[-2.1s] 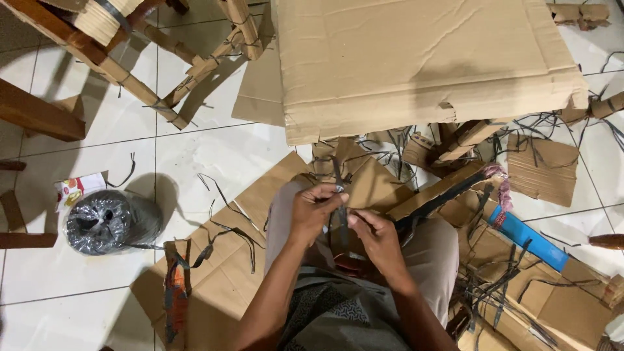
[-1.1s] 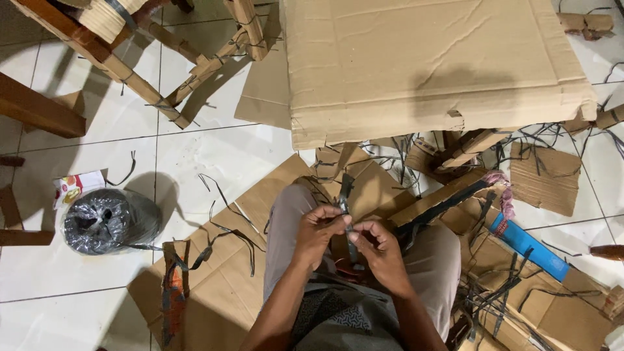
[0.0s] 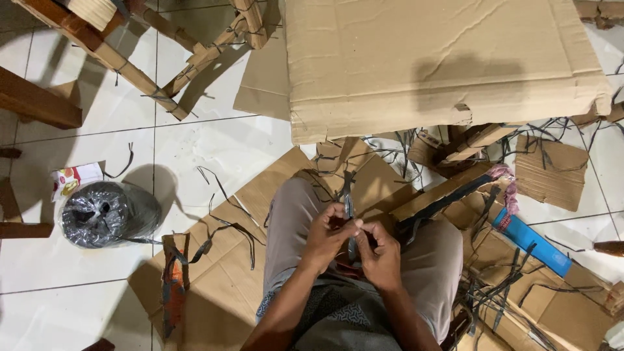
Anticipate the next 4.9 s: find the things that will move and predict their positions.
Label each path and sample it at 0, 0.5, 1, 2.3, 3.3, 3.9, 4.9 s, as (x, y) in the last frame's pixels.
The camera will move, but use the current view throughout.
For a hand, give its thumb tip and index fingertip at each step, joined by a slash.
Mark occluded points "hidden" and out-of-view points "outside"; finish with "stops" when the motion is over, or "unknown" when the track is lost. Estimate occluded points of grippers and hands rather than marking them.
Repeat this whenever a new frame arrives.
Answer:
black plastic raffia string: (350, 218) (351, 217) (353, 223) (364, 215) (356, 227) (358, 223) (353, 218)
right hand: (357, 231)/(355, 231) (359, 231)/(358, 236) (365, 229)/(362, 235) (364, 220)/(362, 217) (367, 221)/(365, 231) (360, 229)/(363, 223) (364, 227)/(360, 228)

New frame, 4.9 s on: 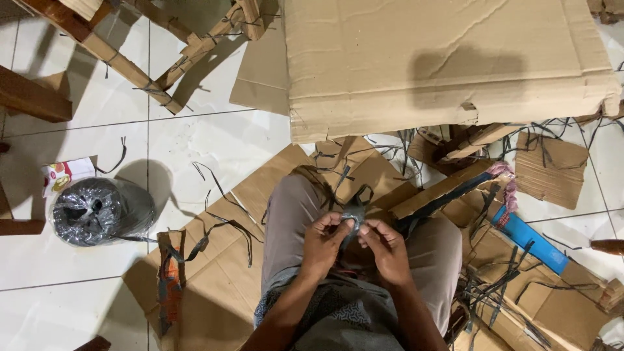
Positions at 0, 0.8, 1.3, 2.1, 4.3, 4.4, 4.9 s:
black plastic raffia string: (353, 217) (353, 216) (352, 216) (346, 219) (276, 224) (275, 222) (340, 209)
left hand: (353, 221)/(349, 223) (353, 226)/(347, 226) (351, 226)/(347, 227) (297, 198)/(295, 204) (98, 158)/(98, 157) (181, 166)/(181, 159) (347, 237)/(345, 235)
right hand: (364, 226)/(360, 227) (362, 226)/(359, 226) (359, 229)/(356, 229) (398, 228)/(397, 231) (584, 249)/(584, 237) (547, 237)/(546, 224) (413, 236)/(415, 212)

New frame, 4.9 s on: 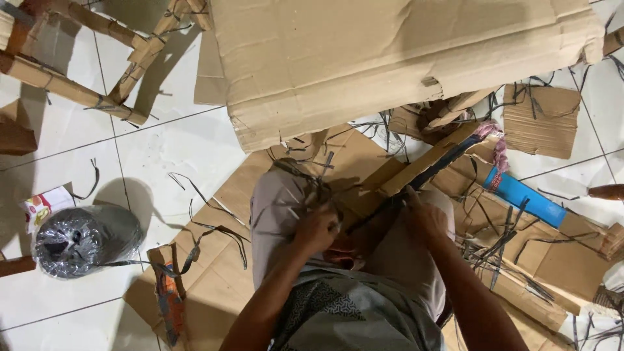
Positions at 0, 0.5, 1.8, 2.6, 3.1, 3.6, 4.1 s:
black plastic raffia string: (327, 200) (317, 192) (297, 190) (341, 204) (355, 209) (354, 211) (345, 202)
left hand: (336, 229)/(334, 227) (318, 222)/(321, 207) (268, 177)/(266, 183) (337, 207)/(334, 200) (344, 215)/(342, 212) (340, 216)/(341, 214) (233, 188)/(227, 191)
right hand: (405, 215)/(405, 189) (406, 199)/(399, 191) (474, 225)/(481, 226) (366, 206)/(353, 206) (353, 216)/(354, 211) (358, 212)/(357, 213) (468, 225)/(460, 223)

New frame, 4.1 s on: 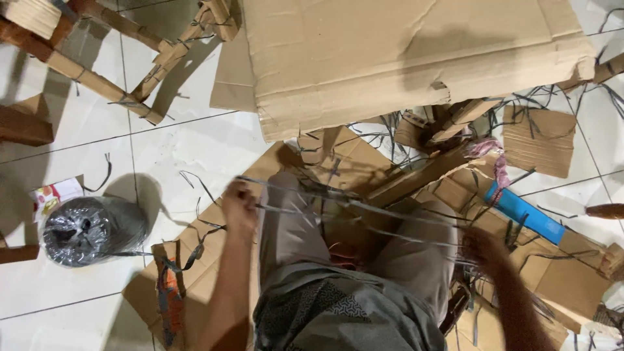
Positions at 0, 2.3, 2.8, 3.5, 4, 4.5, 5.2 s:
black plastic raffia string: (351, 207) (344, 235) (330, 196) (292, 191) (310, 208) (305, 198) (331, 212)
left hand: (244, 186)/(239, 188) (250, 178)/(254, 171) (275, 125)/(274, 111) (220, 143)/(218, 147) (311, 209)/(297, 190) (327, 227)/(318, 226) (310, 197)/(307, 215)

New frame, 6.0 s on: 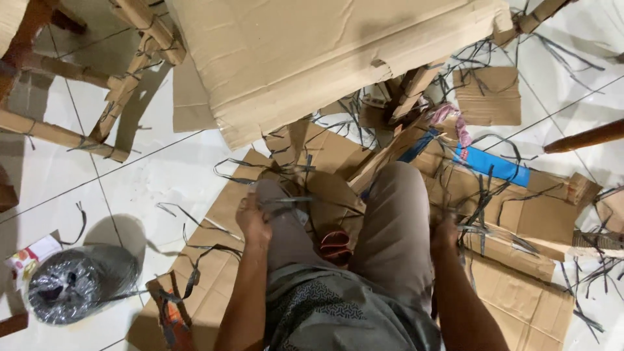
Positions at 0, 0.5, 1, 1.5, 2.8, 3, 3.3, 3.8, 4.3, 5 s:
black plastic raffia string: (297, 200) (301, 193) (249, 191) (305, 104) (305, 104) (305, 104) (305, 104) (305, 104) (305, 104) (295, 170)
left hand: (255, 189)/(255, 206) (214, 172)/(213, 184) (189, 181)/(194, 197) (336, 217)/(338, 218) (311, 93)/(317, 45) (308, 77)/(317, 46) (308, 73)/(317, 46) (275, 86)/(287, 63) (283, 99)/(287, 61) (258, 172)/(272, 167)
right hand: (444, 203)/(443, 220) (507, 181)/(488, 190) (538, 173)/(510, 174) (397, 182)/(397, 169) (378, 66)/(359, 23) (376, 61)/(365, 21) (375, 57)/(364, 21) (345, 79)/(339, 50) (348, 90)/(341, 52) (334, 184)/(333, 177)

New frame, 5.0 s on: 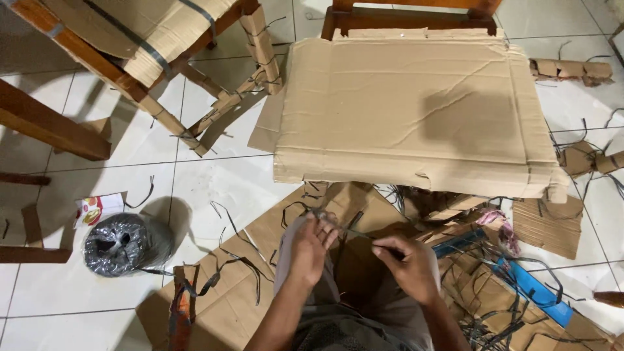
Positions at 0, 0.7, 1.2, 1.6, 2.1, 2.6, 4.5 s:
black plastic raffia string: (351, 232) (364, 290) (350, 239) (320, 206) (328, 212) (325, 206) (381, 186)
left hand: (311, 215)/(324, 214) (343, 241)/(355, 249) (353, 277)/(355, 269) (292, 196)/(295, 195) (305, 171)/(311, 171) (296, 162)/(305, 162) (438, 185)/(434, 191)
right hand: (373, 251)/(373, 244) (424, 260)/(424, 252) (369, 208)/(358, 212) (351, 191)/(348, 186) (341, 184)/(341, 181) (339, 176)/(341, 174) (479, 206)/(481, 201)

